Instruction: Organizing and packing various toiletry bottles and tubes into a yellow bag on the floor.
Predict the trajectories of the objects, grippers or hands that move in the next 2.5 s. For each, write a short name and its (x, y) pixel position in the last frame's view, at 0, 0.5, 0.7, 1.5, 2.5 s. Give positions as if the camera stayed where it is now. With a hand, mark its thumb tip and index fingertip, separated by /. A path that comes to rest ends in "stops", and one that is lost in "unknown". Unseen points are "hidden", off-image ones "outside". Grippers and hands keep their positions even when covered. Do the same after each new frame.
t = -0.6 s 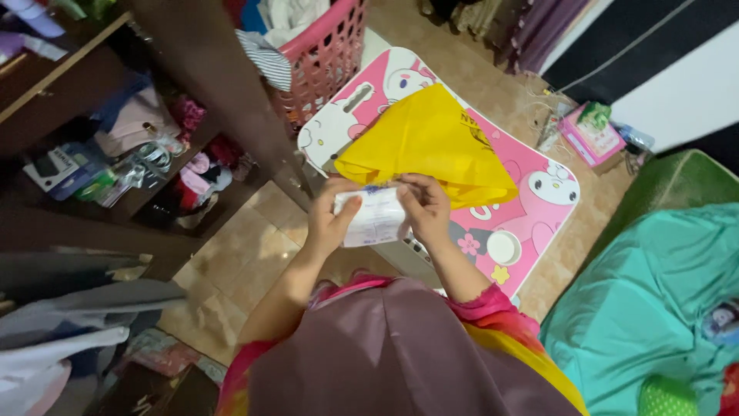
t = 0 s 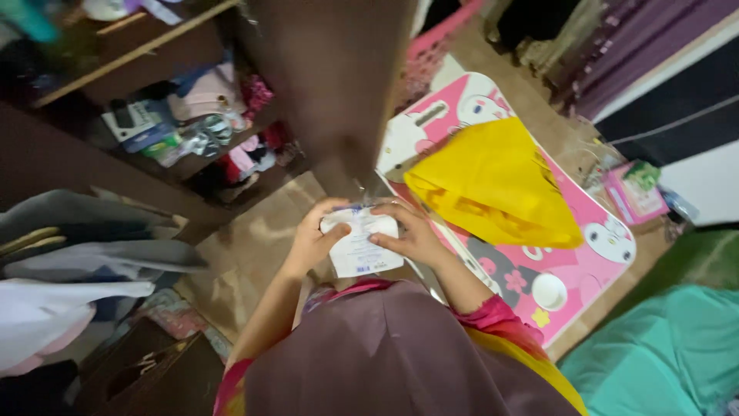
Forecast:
white plastic packet of cotton pads: (363, 240) (282, 215) (265, 195) (207, 148) (230, 126)
yellow bag: (494, 185) (494, 185) (494, 185) (293, 219) (258, 202)
dark brown wardrobe door: (335, 92) (331, 62) (335, 46) stops
left hand: (348, 227)/(345, 208) (262, 197)/(260, 200) (241, 176)/(238, 180) (188, 146)/(180, 150) (250, 197)/(245, 190)
right hand: (374, 242)/(376, 213) (397, 206)/(410, 193) (413, 197)/(440, 159) (285, 209)/(275, 196) (246, 147)/(247, 131)

